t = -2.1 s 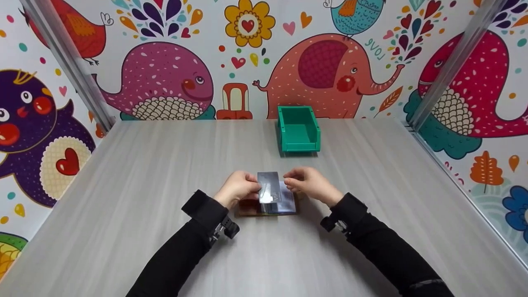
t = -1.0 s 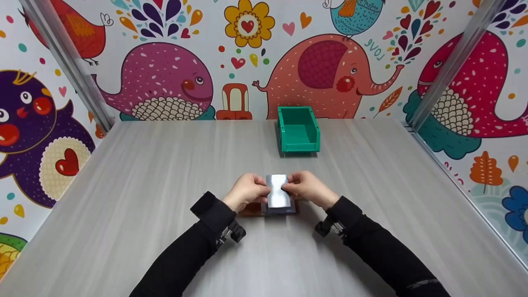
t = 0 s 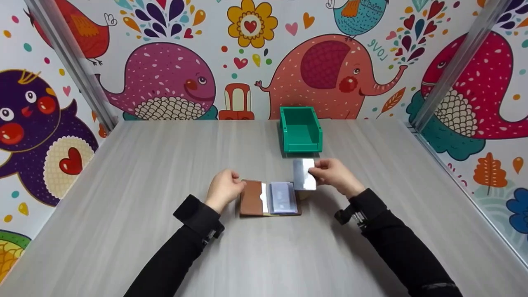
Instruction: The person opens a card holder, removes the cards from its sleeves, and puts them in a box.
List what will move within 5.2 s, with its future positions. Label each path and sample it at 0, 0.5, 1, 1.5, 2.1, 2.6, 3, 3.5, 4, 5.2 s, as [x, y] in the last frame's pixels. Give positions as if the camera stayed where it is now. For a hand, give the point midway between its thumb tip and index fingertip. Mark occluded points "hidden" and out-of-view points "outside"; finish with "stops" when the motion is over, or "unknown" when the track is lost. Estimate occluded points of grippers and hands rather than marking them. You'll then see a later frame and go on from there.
black card with chip: [304, 174] [311, 162] [308, 150] [305, 138] [302, 131] [300, 129] [300, 122] [295, 135] stops
left hand: [241, 184] [241, 200] stops
right hand: [308, 176] [315, 164] [314, 151] [312, 139] [311, 127] [310, 126] [310, 120] [309, 119] [307, 120] [301, 156]

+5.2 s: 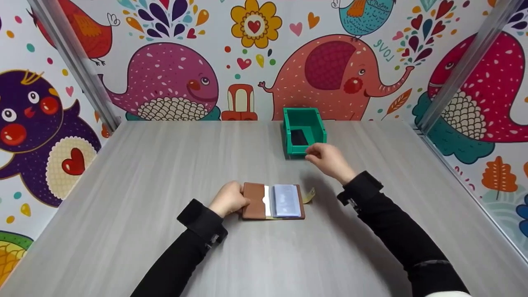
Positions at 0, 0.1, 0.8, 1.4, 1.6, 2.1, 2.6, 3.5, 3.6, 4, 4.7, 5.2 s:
left hand: [245, 205] [245, 206] [246, 206] [246, 206] [246, 206] [246, 206] [246, 205] [245, 206] [245, 205] [244, 206] [261, 200] [275, 212]
right hand: [305, 159] [305, 161] [296, 181] [292, 190] [291, 192] [292, 194] [291, 197] [286, 204] stops

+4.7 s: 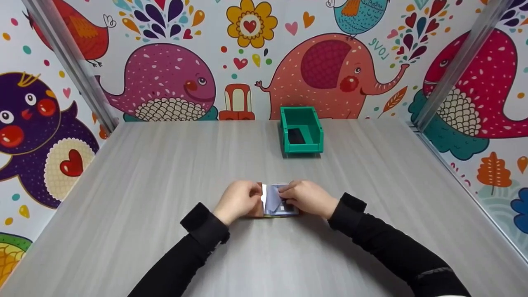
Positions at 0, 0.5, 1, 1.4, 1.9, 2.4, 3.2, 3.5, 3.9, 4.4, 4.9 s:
left hand: [259, 198] [273, 209] [270, 213] [269, 212] [267, 213] [267, 211] [260, 202] [255, 198] [249, 197] [244, 203] [243, 204]
right hand: [283, 202] [283, 203] [283, 203] [284, 203] [283, 203] [286, 197] [291, 194] [290, 197] [288, 199] stops

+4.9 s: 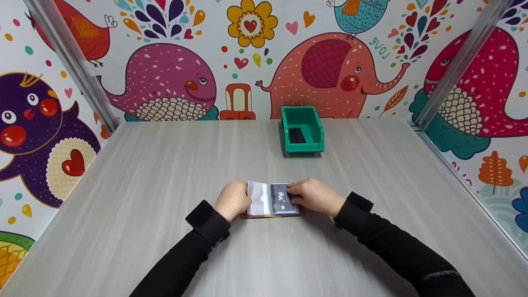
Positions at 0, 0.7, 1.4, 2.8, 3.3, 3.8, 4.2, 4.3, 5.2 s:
left hand: [244, 203] [244, 204] [244, 203] [266, 197] stops

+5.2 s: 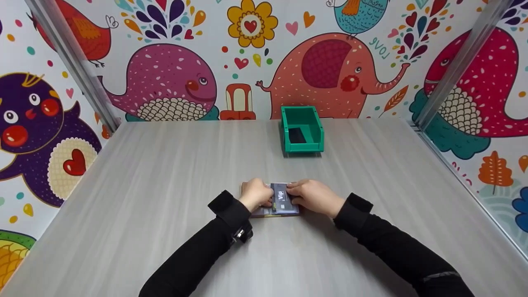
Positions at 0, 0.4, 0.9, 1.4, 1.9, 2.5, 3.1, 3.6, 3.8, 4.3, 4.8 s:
black VIP card: [282, 197] [283, 196] [283, 196] [283, 196] [283, 196] [282, 196] [274, 196] [267, 197] [266, 196] [263, 197] [261, 197]
left hand: [270, 198] [270, 197] [272, 197] [274, 197] [274, 197] [273, 197] [265, 197] [259, 197] [258, 197] stops

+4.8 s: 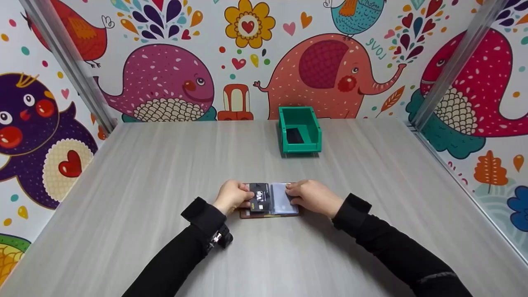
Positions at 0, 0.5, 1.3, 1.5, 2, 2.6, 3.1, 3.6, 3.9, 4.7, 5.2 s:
black VIP card: [259, 197] [260, 188] [263, 180] [264, 180] [270, 182] [278, 187] [282, 188] [282, 188] [286, 186] [302, 176] [308, 169]
left hand: [252, 198] [251, 188] [254, 182] [255, 182] [262, 185] [268, 188] [272, 190] [273, 190] [268, 186] [246, 189] [249, 200]
right hand: [288, 201] [288, 200] [288, 200] [289, 197] [288, 189] [286, 190] [287, 190] [288, 189] [292, 187] [308, 178] [314, 171]

